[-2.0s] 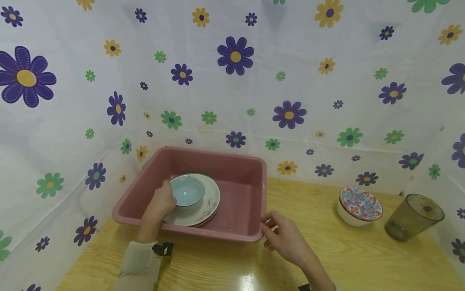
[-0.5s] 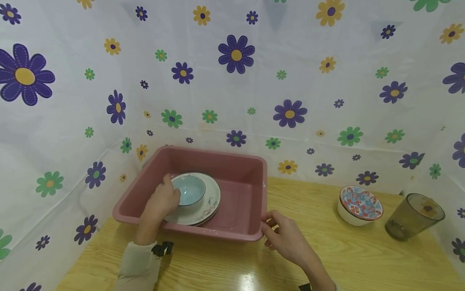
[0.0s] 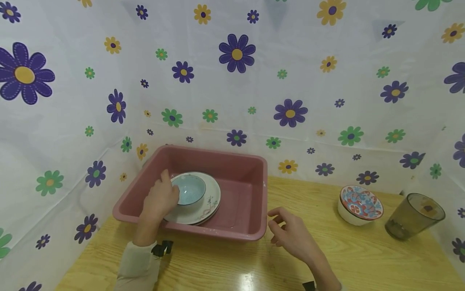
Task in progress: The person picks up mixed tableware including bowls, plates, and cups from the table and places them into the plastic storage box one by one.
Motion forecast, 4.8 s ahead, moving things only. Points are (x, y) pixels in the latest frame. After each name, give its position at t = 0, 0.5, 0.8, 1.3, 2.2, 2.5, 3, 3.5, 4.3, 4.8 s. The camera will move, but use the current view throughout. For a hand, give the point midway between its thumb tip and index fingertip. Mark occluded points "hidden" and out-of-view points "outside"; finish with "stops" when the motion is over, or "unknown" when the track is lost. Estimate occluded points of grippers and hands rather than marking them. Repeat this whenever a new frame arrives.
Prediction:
left hand: (167, 176) (171, 170) (173, 167) (186, 168) (203, 175) (204, 175) (206, 177) (214, 184) (219, 187) (231, 197)
right hand: (258, 214) (270, 205) (286, 196) (307, 191) (351, 194) (358, 198) (367, 204) (363, 206) (358, 208) (360, 209)

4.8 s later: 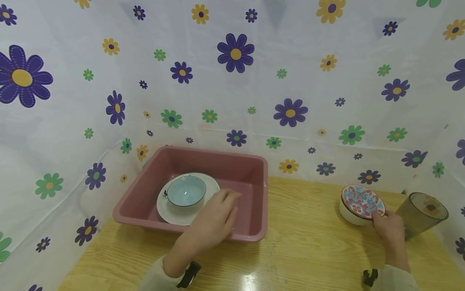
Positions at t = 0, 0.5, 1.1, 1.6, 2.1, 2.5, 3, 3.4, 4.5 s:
red and blue patterned bowl: (363, 202) (364, 202) (364, 201) (363, 196) (361, 195) (355, 195) (348, 194) (339, 192) (321, 195)
left hand: (232, 198) (235, 200) (237, 202) (237, 202) (240, 204) (242, 204) (245, 202) (250, 201) (255, 196)
right hand: (362, 208) (366, 208) (365, 207) (363, 202) (362, 201) (357, 201) (350, 196) (343, 192) (326, 191)

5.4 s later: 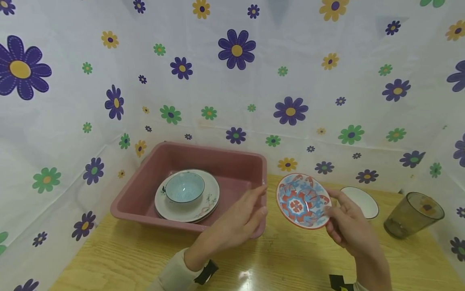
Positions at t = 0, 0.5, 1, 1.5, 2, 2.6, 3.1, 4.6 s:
red and blue patterned bowl: (304, 201) (299, 210) (296, 212) (295, 214) (291, 213) (285, 210) (281, 209) (267, 198)
left hand: (258, 194) (262, 195) (261, 198) (262, 200) (259, 199) (253, 198) (250, 197) (237, 186)
right hand: (308, 195) (305, 198) (302, 200) (302, 201) (299, 201) (292, 199) (291, 198) (280, 205)

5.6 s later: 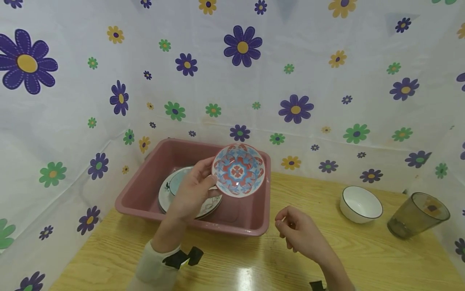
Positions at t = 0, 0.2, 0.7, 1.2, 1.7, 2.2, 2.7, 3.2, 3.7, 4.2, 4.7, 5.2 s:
red and blue patterned bowl: (238, 171) (233, 168) (224, 166) (220, 166) (213, 166) (206, 165) (200, 165) (196, 168) (193, 169) (192, 170) (191, 171) (190, 174)
left hand: (212, 164) (209, 163) (201, 161) (196, 161) (191, 161) (185, 160) (179, 159) (175, 161) (172, 162) (172, 163) stops
right hand: (266, 218) (263, 219) (260, 219) (258, 221) (255, 222) (254, 223) (254, 223) (255, 222) (255, 217) (255, 208) stops

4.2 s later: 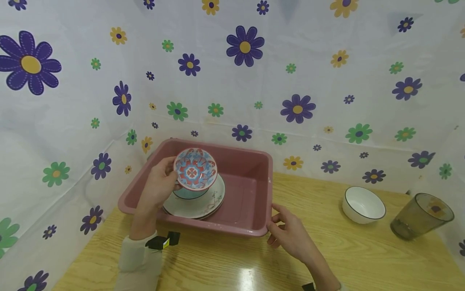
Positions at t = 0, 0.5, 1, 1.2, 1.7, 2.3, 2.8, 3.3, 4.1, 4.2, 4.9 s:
red and blue patterned bowl: (195, 170) (194, 170) (193, 174) (192, 176) (190, 179) (189, 179) (191, 182) (191, 183) (194, 181) stops
left hand: (174, 163) (173, 163) (173, 165) (173, 167) (171, 169) (168, 170) (167, 174) (167, 174) (170, 167) (171, 166) (193, 168)

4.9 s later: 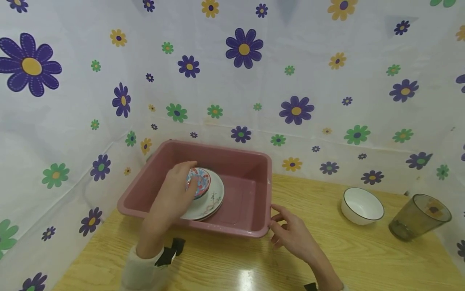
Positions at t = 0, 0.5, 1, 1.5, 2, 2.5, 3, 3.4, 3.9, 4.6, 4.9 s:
left hand: (192, 169) (202, 170) (220, 180) (226, 183) (229, 185) (233, 187) (238, 191) (240, 193) stops
right hand: (260, 207) (274, 202) (297, 197) (323, 195) (348, 199) (360, 203) (361, 207) (358, 209) (353, 210) (355, 210) (356, 213)

